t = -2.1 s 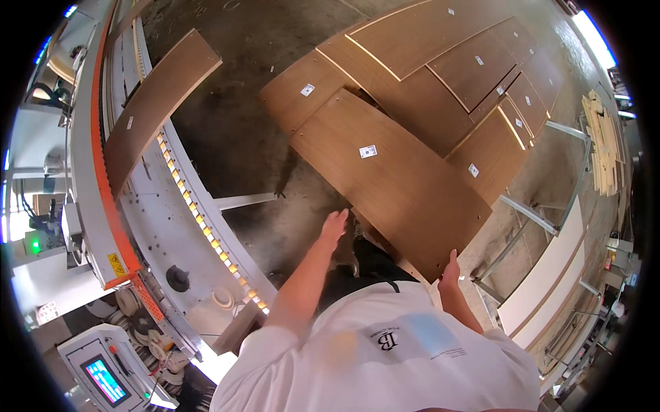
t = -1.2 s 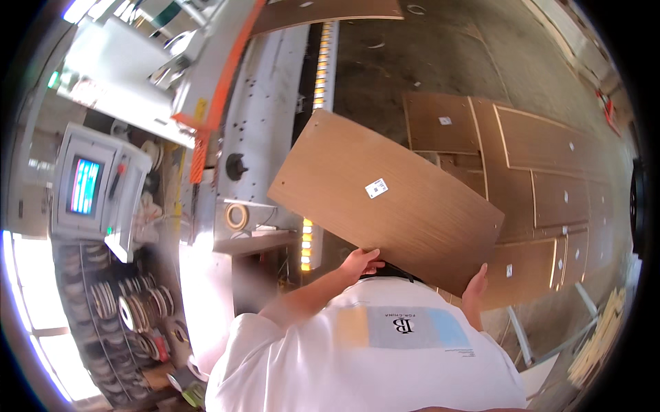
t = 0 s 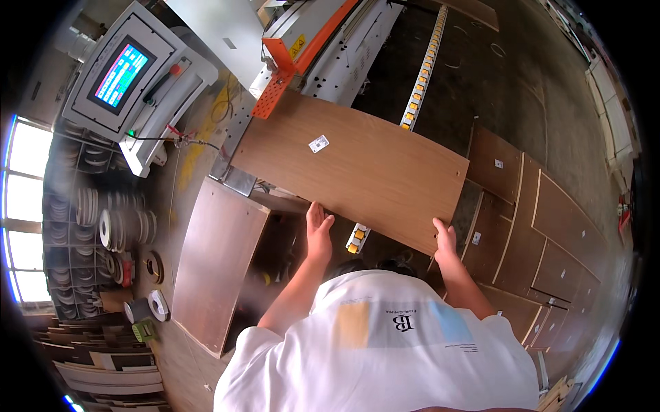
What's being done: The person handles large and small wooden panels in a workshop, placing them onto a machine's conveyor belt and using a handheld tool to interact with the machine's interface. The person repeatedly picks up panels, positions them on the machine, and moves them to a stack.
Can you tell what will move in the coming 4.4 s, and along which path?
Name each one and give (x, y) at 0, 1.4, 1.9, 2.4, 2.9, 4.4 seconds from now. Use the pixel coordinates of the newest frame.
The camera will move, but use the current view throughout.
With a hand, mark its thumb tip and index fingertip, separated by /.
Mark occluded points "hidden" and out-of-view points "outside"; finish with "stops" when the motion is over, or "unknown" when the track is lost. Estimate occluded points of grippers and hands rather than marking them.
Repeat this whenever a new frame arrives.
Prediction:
large brown wooden panel: (349, 170) outside stops
large brown wooden panel: (521, 237) (521, 237) (521, 237) (521, 237) (524, 232) (496, 227)
left hand: (331, 217)/(317, 201) (429, 236)/(425, 237) (489, 221)/(487, 221) (501, 210)/(499, 210) (511, 211)/(506, 208) (483, 216)/(481, 214)
right hand: (435, 219)/(439, 220) (429, 325)/(425, 329) (414, 321)/(408, 321) (363, 317)/(361, 318) (361, 318)/(359, 315) (455, 329)/(445, 319)

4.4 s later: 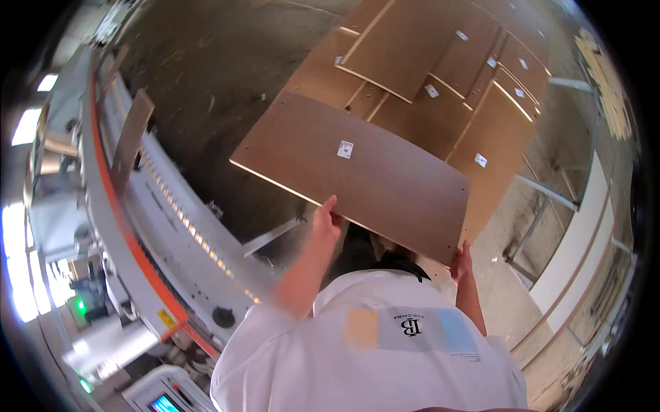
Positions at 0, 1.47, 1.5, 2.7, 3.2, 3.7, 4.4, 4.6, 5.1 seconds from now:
large brown wooden panel: (356, 175) (296, 295) (296, 295) (289, 307) (286, 317) stops
metal air blow gun with hose: hidden (224, 389) (224, 389) (283, 383) (307, 394) (363, 386) (370, 383) (333, 402) (319, 372)
left hand: (334, 197)/(334, 194) (239, 389)/(239, 389) (236, 389)/(237, 389) (289, 380)/(290, 381) (318, 388)/(320, 389) (368, 386)/(361, 384) (375, 383)/(368, 380) (340, 395)/(341, 397) (327, 368)/(330, 368)
right hand: (463, 242)/(449, 243) (363, 250)/(373, 242) (364, 250)/(374, 242) (365, 258)/(369, 250) (368, 264)/(370, 268) (361, 264)/(367, 267) (360, 266)/(366, 261) stops

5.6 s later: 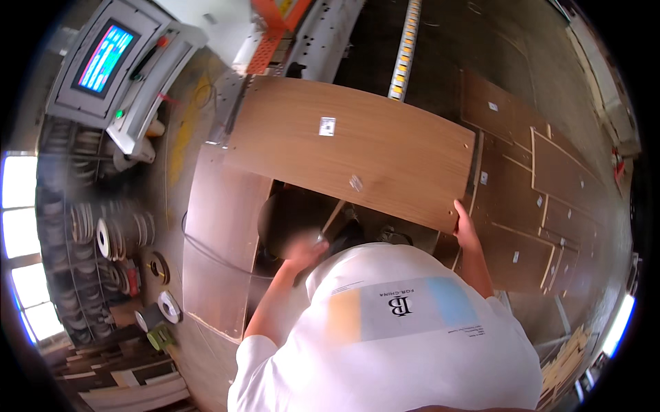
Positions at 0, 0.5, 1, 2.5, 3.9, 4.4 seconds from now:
large brown wooden panel: (351, 147) (336, 141) (345, 115) outside stops
long narrow wooden strip: (482, 190) (482, 190) (482, 190) (468, 194) (512, 146) (552, 195)
metal air blow gun with hose: (320, 238) (286, 187) (295, 149) (389, 212) (262, 117) (164, 114)
left hand: (325, 245)/(324, 242) (307, 193)/(304, 183) (311, 161)/(307, 153) (386, 215)/(376, 205) (262, 132)/(258, 126) (175, 109)/(172, 113)
right hand: (456, 202)/(447, 205) (447, 193)/(443, 194) (449, 165)/(445, 169) (463, 225)/(473, 231) (491, 182)/(508, 179) (518, 183)/(524, 183)

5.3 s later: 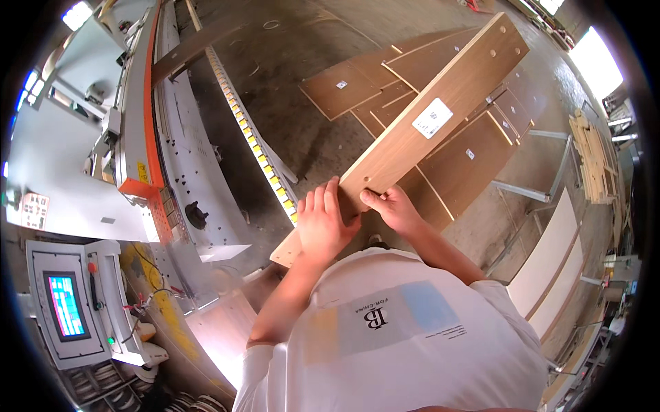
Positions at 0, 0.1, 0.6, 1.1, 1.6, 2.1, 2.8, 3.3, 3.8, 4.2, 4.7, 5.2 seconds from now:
long narrow wooden strip: (397, 154) (403, 161) (376, 182) (357, 198) (341, 205) (323, 202) (336, 213) (269, 267) (201, 286) (191, 290) (183, 270) (182, 274)
left hand: (356, 217)/(336, 177) (357, 217)/(338, 180) (335, 226)/(328, 190) (309, 248)/(302, 219) (316, 237)/(311, 207) (322, 221)/(308, 188) (346, 224)/(351, 203) (277, 285)/(263, 272) (226, 299)/(213, 296) (205, 284)/(198, 280) (192, 257)/(186, 252) (212, 295)/(205, 289)
right hand: (363, 193)/(358, 186) (366, 197)/(359, 193) (380, 206)/(369, 180) (460, 128)/(457, 106) (387, 192)/(370, 161) (400, 185)/(389, 161) (400, 194)/(388, 171) (445, 153)/(446, 134) (415, 240)/(416, 235) (423, 247)/(425, 244) (422, 253)/(425, 251) (422, 256)/(425, 255)

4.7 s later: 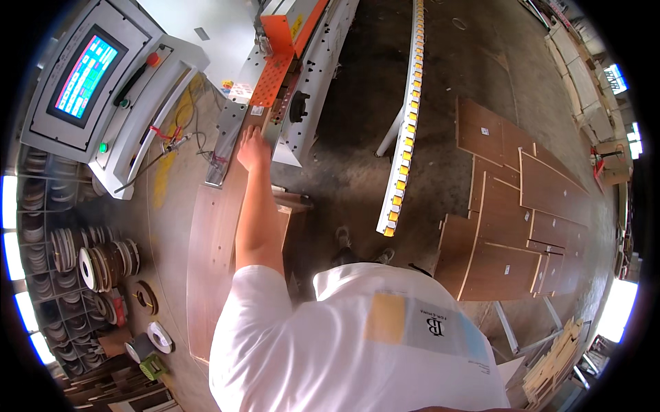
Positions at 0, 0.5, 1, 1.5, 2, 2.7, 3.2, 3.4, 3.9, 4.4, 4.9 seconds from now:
long narrow wooden strip: (247, 144) (247, 148) (258, 124) (271, 118) hidden hidden hidden hidden hidden hidden hidden
small square wooden panel: (482, 131) (482, 131) (482, 131) (482, 131) (482, 131) (482, 131) (482, 131) (487, 129) (501, 122) (507, 180) (426, 224)
left hand: (259, 138)/(257, 127) (246, 187)/(244, 176) (251, 161)/(250, 150) (340, 173)/(339, 168) (417, 242)/(414, 231) (414, 171)/(409, 170) (450, 136)/(440, 139) (454, 138)/(445, 138) (477, 126)/(471, 130) (444, 181)/(442, 184) (368, 240)/(369, 239)
right hand: (427, 304)/(428, 303) (425, 306)/(426, 306) (427, 308)/(427, 308) (418, 309)/(414, 309) (432, 307)/(426, 305) (426, 313)/(420, 316) (429, 316)/(422, 320) (429, 318)/(423, 323) (435, 313)/(430, 316) (497, 235)/(487, 236) (458, 228)/(441, 239)

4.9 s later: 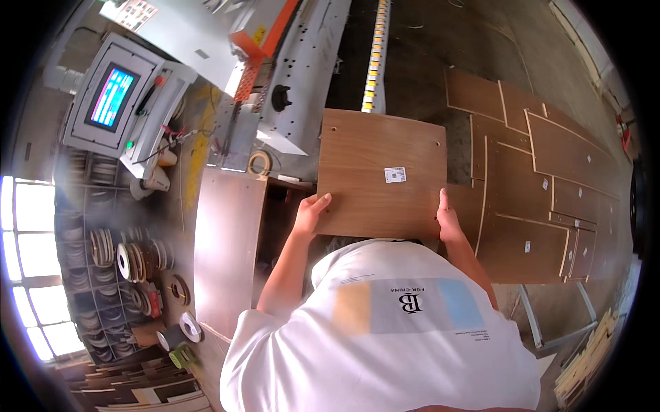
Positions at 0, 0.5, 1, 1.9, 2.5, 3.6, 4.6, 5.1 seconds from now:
small square wooden panel: (382, 175) (380, 165) (379, 167) (365, 164) (365, 164) (364, 158) (367, 177) (316, 161)
metal air blow gun with hose: (179, 139) (179, 139) (182, 139) (305, 232) (274, 280) (275, 246) (231, 249) (250, 270)
left hand: (329, 196)/(335, 198) (216, 165)/(214, 162) (187, 142)/(187, 145) (306, 235)/(298, 231) (272, 282)/(267, 273) (281, 250)/(280, 250) (247, 246)/(245, 247) (260, 279)/(258, 273)
right hand: (443, 189)/(432, 206) (431, 195)/(420, 205) (425, 202)/(414, 205) (414, 197)/(403, 206) (416, 197)/(405, 206) (415, 200)/(402, 211) (426, 222)/(416, 219) (381, 182)/(374, 187)

